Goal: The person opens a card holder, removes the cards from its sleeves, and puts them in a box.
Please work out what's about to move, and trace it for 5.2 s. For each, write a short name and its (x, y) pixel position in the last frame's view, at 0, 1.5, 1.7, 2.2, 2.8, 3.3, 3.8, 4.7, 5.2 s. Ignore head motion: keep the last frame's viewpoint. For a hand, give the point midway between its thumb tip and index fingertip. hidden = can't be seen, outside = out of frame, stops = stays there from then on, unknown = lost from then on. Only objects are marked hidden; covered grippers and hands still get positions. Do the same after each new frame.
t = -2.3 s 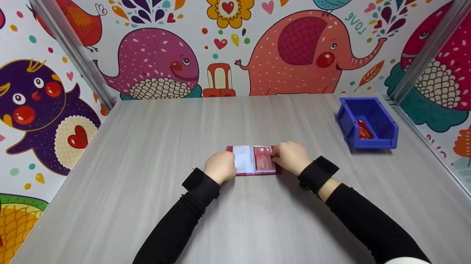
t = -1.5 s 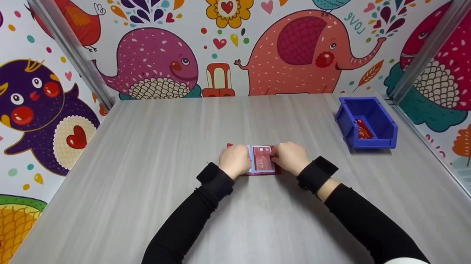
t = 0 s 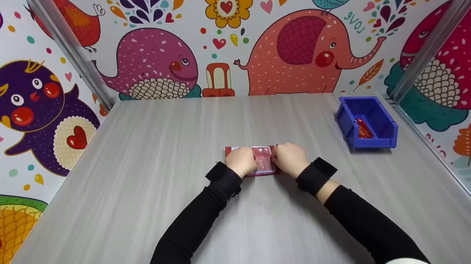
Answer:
red VIP card: (261, 159) (255, 158) (252, 158) (248, 158) (245, 157) (246, 153) (251, 151) (258, 151) (259, 151)
left hand: (252, 165) (245, 165) (242, 164) (239, 164) (235, 165) (235, 162) (240, 160) (248, 162) (249, 162)

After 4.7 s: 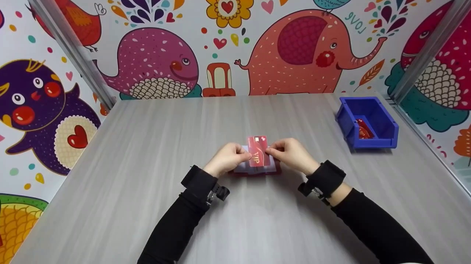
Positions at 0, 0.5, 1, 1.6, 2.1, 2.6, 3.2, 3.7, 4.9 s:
red VIP card: (258, 151) (259, 151) (276, 144) (307, 133) (348, 121) (371, 120) (364, 130) (364, 130) hidden
left hand: (249, 162) (249, 162) (237, 162) (230, 168) stops
right hand: (267, 156) (269, 156) (285, 148) (318, 136) (357, 126) (383, 125) (382, 120) (367, 120) (291, 152)

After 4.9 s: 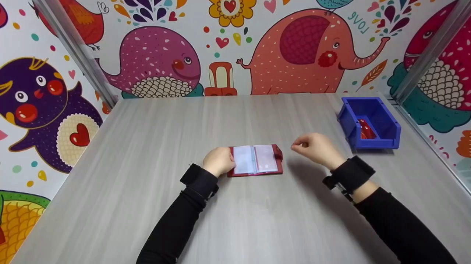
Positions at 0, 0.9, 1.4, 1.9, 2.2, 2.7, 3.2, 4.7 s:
left hand: (229, 166) (229, 167) (229, 166) (229, 166) (230, 167) (229, 167) (234, 166) (258, 169)
right hand: (292, 152) (273, 167) (273, 167) (271, 168) (268, 168) (265, 170) (263, 168) (265, 172)

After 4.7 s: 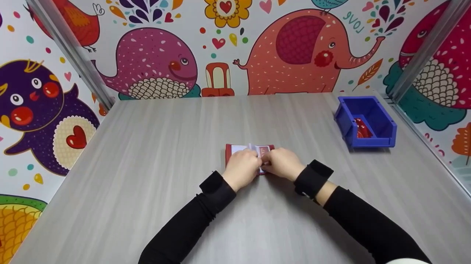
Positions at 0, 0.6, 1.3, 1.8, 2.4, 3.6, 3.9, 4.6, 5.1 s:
left hand: (256, 169) (258, 169) (252, 167) (243, 170) (229, 168) stops
right hand: (263, 172) (265, 171) (269, 170) (266, 169) (265, 167) (266, 170) (266, 170) (268, 157) (269, 159)

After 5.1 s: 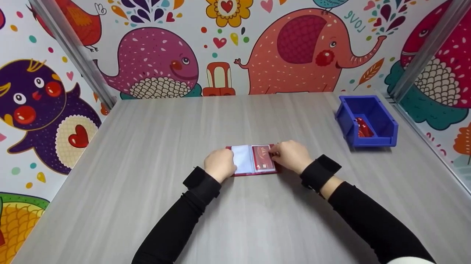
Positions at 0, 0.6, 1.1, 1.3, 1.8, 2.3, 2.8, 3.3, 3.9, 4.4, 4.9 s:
red VIP card: (262, 158) (262, 158) (262, 158) (262, 158) (262, 158) (262, 158) (261, 158) (261, 158) (255, 158) (248, 158) (244, 157)
left hand: (231, 168) (231, 168) (243, 159) (248, 160) (248, 163) (249, 163) (253, 161) (252, 162) (245, 164) (238, 164) (234, 164)

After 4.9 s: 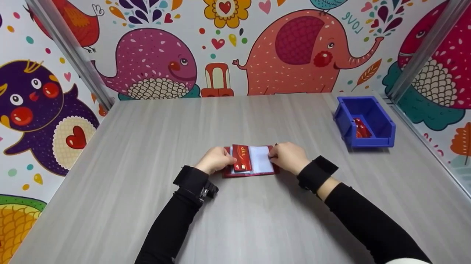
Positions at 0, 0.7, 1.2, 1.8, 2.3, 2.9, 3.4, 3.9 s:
red VIP card: (242, 158) (244, 152) (248, 146) (258, 147) (261, 147) (286, 139) (312, 136) (339, 128)
left hand: (233, 165) (233, 162) (237, 158) (248, 159) (251, 159) (229, 157) (225, 165) (227, 167)
right hand: (270, 162) (270, 161) (274, 153) (270, 152) (271, 154) (295, 146) (320, 143) (348, 136)

